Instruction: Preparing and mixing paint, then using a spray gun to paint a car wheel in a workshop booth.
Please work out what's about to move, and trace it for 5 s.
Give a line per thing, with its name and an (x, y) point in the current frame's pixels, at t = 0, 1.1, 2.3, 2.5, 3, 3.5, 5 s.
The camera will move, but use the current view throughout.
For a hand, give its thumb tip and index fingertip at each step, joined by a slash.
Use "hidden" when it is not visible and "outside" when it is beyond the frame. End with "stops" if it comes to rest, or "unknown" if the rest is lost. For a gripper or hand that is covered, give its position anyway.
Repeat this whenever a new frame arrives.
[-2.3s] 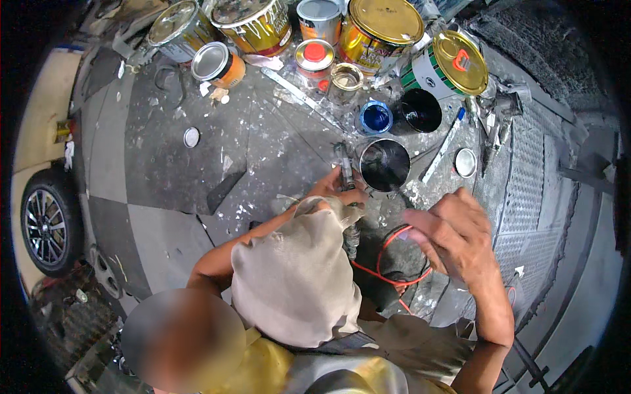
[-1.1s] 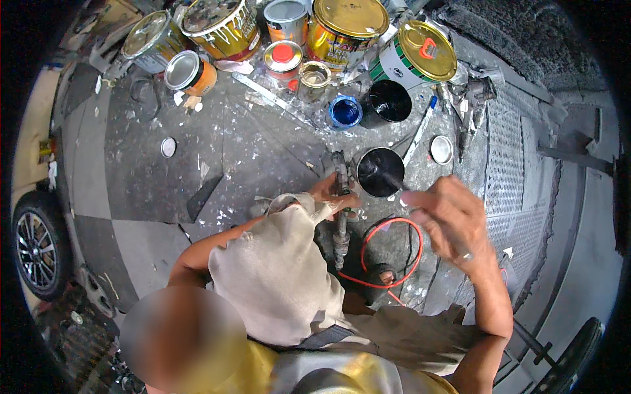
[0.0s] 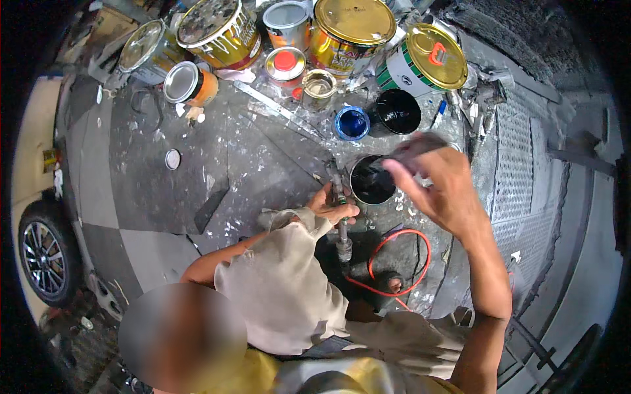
spray gun with metal paint cup: (352, 187) (333, 178) (433, 155) (510, 188) (510, 241) (511, 241) (497, 226)
paint-stained metal stirring stick: (406, 154) (435, 155) hidden hidden (441, 162) stops
red air hose: (422, 272) (424, 275) (452, 267) (396, 285) (382, 270) (389, 264) (384, 259)
left hand: (357, 211)/(347, 194) (338, 199)/(328, 188) (440, 184)/(427, 167) (500, 222)/(477, 186) (477, 275)/(454, 254) (505, 233)/(492, 214) (484, 221)/(467, 212)
right hand: (387, 175)/(399, 162) (467, 147)/(458, 145) (404, 195)/(422, 170) (473, 203)/(482, 193) (497, 237)/(495, 238) (495, 242)/(497, 240) (488, 231)/(485, 228)

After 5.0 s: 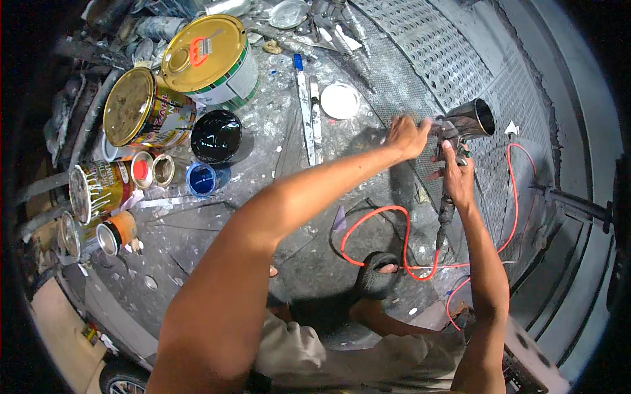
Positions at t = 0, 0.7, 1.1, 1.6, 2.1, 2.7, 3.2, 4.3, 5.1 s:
spray gun with metal paint cup: (456, 129) (472, 134) (522, 159) hidden hidden hidden hidden hidden hidden
red air hose: (345, 254) (349, 250) (400, 201) hidden hidden hidden hidden hidden hidden
left hand: (438, 135)/(415, 137) (452, 198)/(451, 199) (487, 240)/(491, 235) (543, 393)/(545, 384) unknown
right hand: (446, 145)/(442, 142) (458, 145)/(458, 148) (512, 185)/(515, 172) unknown

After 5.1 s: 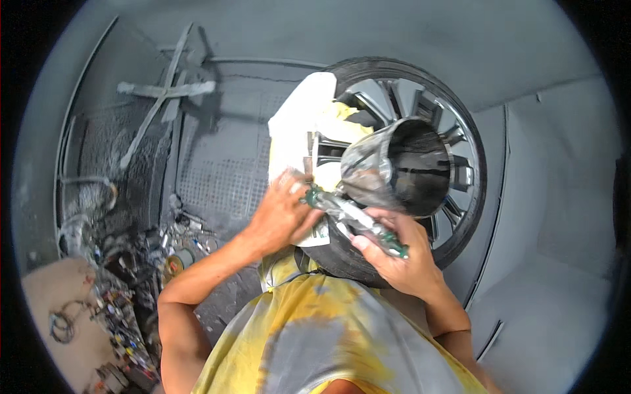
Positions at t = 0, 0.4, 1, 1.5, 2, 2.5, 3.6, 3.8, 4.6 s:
spray gun with metal paint cup: (370, 195) (402, 174) (395, 170) (391, 165) (397, 154) (392, 165) (393, 170) (394, 163) (405, 150)
red air hose: hidden (377, 295) (385, 275) (383, 266) (383, 262) (390, 260) (397, 256) (398, 256) (392, 249)
left hand: (318, 216)/(321, 198) (403, 269)/(406, 264) (400, 256)/(394, 255) (396, 250)/(397, 248) (399, 240)/(400, 239) (399, 247)/(401, 246) (394, 248)/(394, 247) (398, 243)/(394, 242) (401, 234)/(404, 233)
right hand: (356, 245)/(370, 216) (386, 230)/(409, 193) (374, 204)/(388, 185) (371, 194)/(385, 180) (377, 179)/(389, 169) (376, 195)/(390, 181) (375, 201)/(387, 188) (376, 190)/(389, 180) (385, 173)/(399, 164)

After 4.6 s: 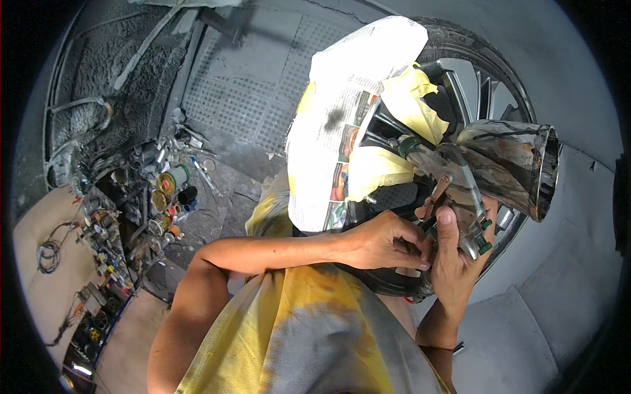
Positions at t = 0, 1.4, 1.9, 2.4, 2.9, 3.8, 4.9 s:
spray gun with metal paint cup: (469, 179) (475, 177) (476, 175) (466, 183) (462, 186) (480, 175) (460, 191)
left hand: (420, 265)/(423, 261) (424, 267)/(427, 261) (424, 267)/(428, 260) (420, 274)/(422, 269) (420, 276)/(420, 271) (427, 267)/(430, 261) (421, 281)/(423, 277)
right hand: (440, 208)/(457, 197) (449, 206)/(463, 195) (449, 202)/(463, 195) (439, 215)/(455, 205) (435, 219)/(451, 206) (455, 203)/(469, 195) (434, 225)/(451, 215)

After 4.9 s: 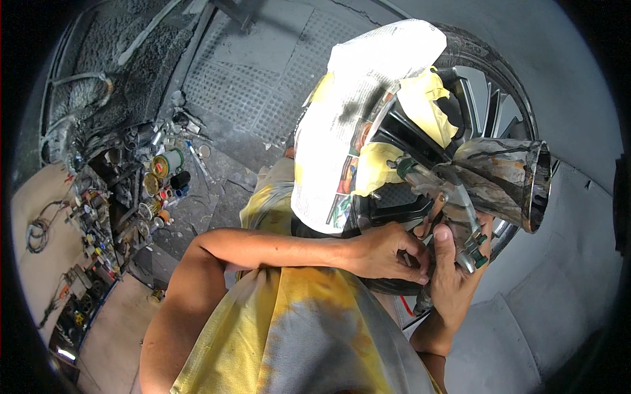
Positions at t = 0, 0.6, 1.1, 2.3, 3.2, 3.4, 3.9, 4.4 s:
spray gun with metal paint cup: (463, 193) (465, 192) (479, 188) (479, 187) (462, 198) (461, 200) (473, 197) (467, 196)
left hand: (419, 279)/(420, 275) (420, 280)/(422, 275) (427, 275)/(428, 269) (428, 276)/(431, 269) (421, 285)/(419, 280) (419, 286)/(418, 281) (411, 265)/(414, 260) (367, 147)/(360, 149)
right hand: (439, 223)/(455, 215) (439, 222)/(456, 213) (457, 214)/(471, 205) (457, 217)/(470, 207) (438, 230)/(454, 220) (437, 231)/(452, 222) (447, 227)/(461, 217) (442, 225)/(458, 214)

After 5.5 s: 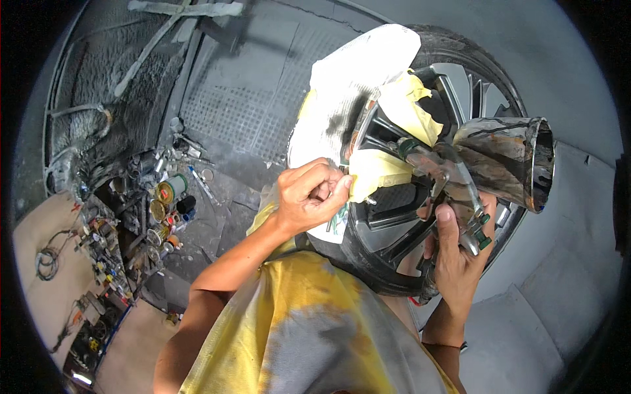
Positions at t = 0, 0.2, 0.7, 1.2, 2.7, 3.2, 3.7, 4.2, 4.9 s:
spray gun with metal paint cup: (463, 173) (450, 191) (425, 244) (405, 260) (323, 258) (333, 260) (345, 273) (346, 277) (340, 273)
red air hose: (415, 301) (412, 311) (373, 297) (347, 278) (298, 225) (293, 230) (277, 255) (278, 258) hidden
left hand: (348, 177)/(337, 184) (343, 179)/(334, 185) (340, 207)/(335, 206) (329, 209)/(321, 206) (376, 151)/(381, 162) (370, 154)/(381, 167) (367, 160)/(379, 171) (382, 148)/(390, 153) (252, 265)/(260, 266)
right hand: (441, 205)/(456, 200) (425, 228)/(441, 216) (391, 269)/(405, 261) (366, 278)/(382, 275) (297, 242)/(309, 259) (305, 247)/(316, 260) (312, 263)/(325, 276) (311, 266)/(330, 279) (317, 267)/(334, 281)

